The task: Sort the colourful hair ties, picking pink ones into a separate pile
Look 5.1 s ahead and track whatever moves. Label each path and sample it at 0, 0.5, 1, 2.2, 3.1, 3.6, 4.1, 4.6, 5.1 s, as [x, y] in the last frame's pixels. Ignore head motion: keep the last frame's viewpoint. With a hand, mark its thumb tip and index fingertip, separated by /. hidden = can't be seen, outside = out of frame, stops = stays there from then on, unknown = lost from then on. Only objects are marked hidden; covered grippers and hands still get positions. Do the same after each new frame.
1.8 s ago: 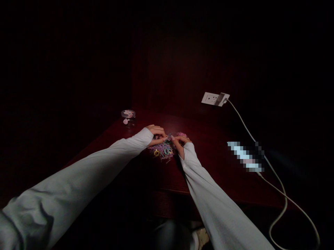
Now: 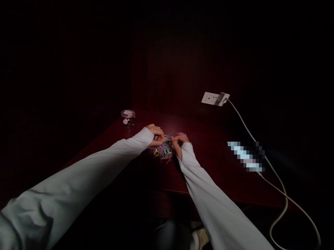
thin pink hair tie: [169, 138] [170, 136] [171, 134] [189, 134] hidden hidden hidden hidden hidden
left hand: [163, 140]/[160, 143] [158, 135]/[154, 137] [155, 133]/[152, 135] [163, 135]/[159, 139] [151, 131]/[140, 133] [152, 136]/[143, 140] [154, 137]/[141, 139] [155, 137]/[142, 139] [161, 135]/[167, 134]
right hand: [170, 137]/[171, 144] [179, 135]/[180, 142] [184, 134]/[183, 140] [188, 130]/[187, 136] [201, 130]/[194, 143] unknown

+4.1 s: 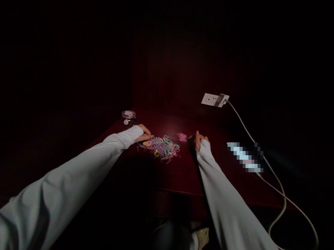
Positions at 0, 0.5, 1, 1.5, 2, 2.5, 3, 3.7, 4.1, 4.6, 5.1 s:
left hand: [154, 137]/[141, 139] [155, 137]/[142, 139] [161, 135]/[167, 134] [163, 136]/[168, 136] [160, 131]/[167, 136] [156, 152]/[166, 137] [158, 151]/[162, 143] [163, 137]/[163, 136] [161, 136]/[161, 136] [161, 150]/[168, 138] [163, 148]/[166, 143]
right hand: [197, 131]/[190, 139] [177, 134]/[172, 136] [182, 130]/[175, 136] [177, 134]/[171, 140] [171, 136]/[168, 138] [166, 144]/[166, 138] [165, 152]/[164, 142] [167, 138]/[169, 138] [168, 140]/[169, 139] [177, 134]/[175, 143] [169, 147]/[168, 144]

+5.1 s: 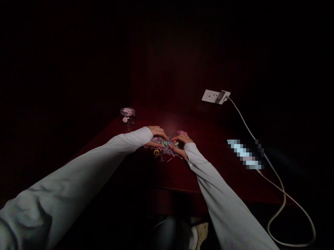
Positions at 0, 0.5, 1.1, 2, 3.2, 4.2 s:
thin pink hair tie: hidden hidden hidden [174, 135] [172, 136] [191, 133]
left hand: [163, 146]/[167, 141] [165, 141]/[166, 142] [165, 140]/[164, 141] [168, 144]/[168, 141] [168, 138]/[167, 142] [161, 132]/[165, 130]
right hand: [169, 145]/[168, 142] [171, 139]/[171, 140] [167, 146]/[168, 145] [173, 134]/[172, 137] [172, 132]/[173, 137] [192, 127]/[186, 134]

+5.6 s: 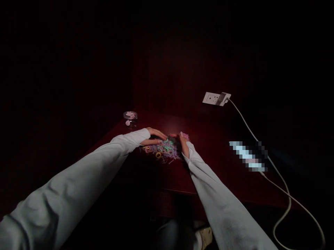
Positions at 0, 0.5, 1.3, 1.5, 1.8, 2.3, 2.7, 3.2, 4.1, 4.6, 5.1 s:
left hand: [162, 142]/[167, 142] [163, 150]/[165, 142] [162, 139]/[165, 136] [163, 138]/[164, 136] [164, 136]/[163, 135] [164, 137]/[164, 137] [164, 138]/[165, 137] [165, 138]/[165, 137] [164, 139]/[165, 139] [165, 140]/[165, 142] [166, 139]/[165, 142]
right hand: [179, 132]/[168, 136] [167, 150]/[166, 143] [170, 140]/[170, 140] [171, 140]/[171, 140] [172, 142]/[172, 143] [172, 144]/[171, 144] [173, 143]/[171, 143] [174, 144]/[171, 143] [171, 145]/[167, 144] stops

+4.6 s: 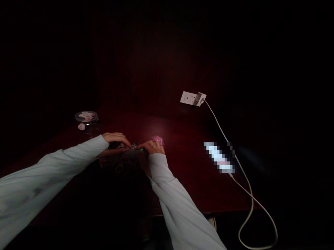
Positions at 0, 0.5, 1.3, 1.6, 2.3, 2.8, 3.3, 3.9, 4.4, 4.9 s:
left hand: [128, 147]/[130, 149] [129, 146]/[130, 149] [128, 148]/[130, 150] [128, 148]/[130, 150] [129, 146]/[132, 148] [129, 153]/[133, 151] [128, 161]/[130, 150] [131, 155]/[129, 153] [132, 149]/[134, 146] [129, 161]/[131, 152]
right hand: [138, 152]/[133, 149] [139, 152]/[134, 149] [143, 150]/[140, 152] [145, 148]/[141, 152] [145, 149]/[143, 151] [149, 146]/[145, 145] [135, 160]/[133, 152] [145, 147]/[142, 144] [143, 154]/[137, 147] [139, 164]/[130, 154]

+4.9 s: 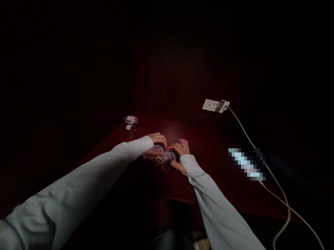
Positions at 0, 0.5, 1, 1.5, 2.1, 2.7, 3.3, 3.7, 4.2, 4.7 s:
left hand: [165, 157]/[164, 150] [164, 160]/[162, 151] [162, 159]/[163, 151] [162, 157]/[163, 151] [164, 158]/[163, 151] [164, 158]/[163, 151] [165, 159]/[163, 152] [166, 155]/[163, 151] [166, 151]/[163, 152] [166, 147]/[164, 149]
right hand: [172, 160]/[164, 152] [169, 159]/[166, 156] [166, 157]/[165, 154] [166, 157]/[165, 156] [168, 154]/[166, 153] [166, 157]/[165, 155] [165, 157]/[165, 155] [165, 152]/[166, 153] [167, 148]/[167, 151] [170, 146]/[168, 147]

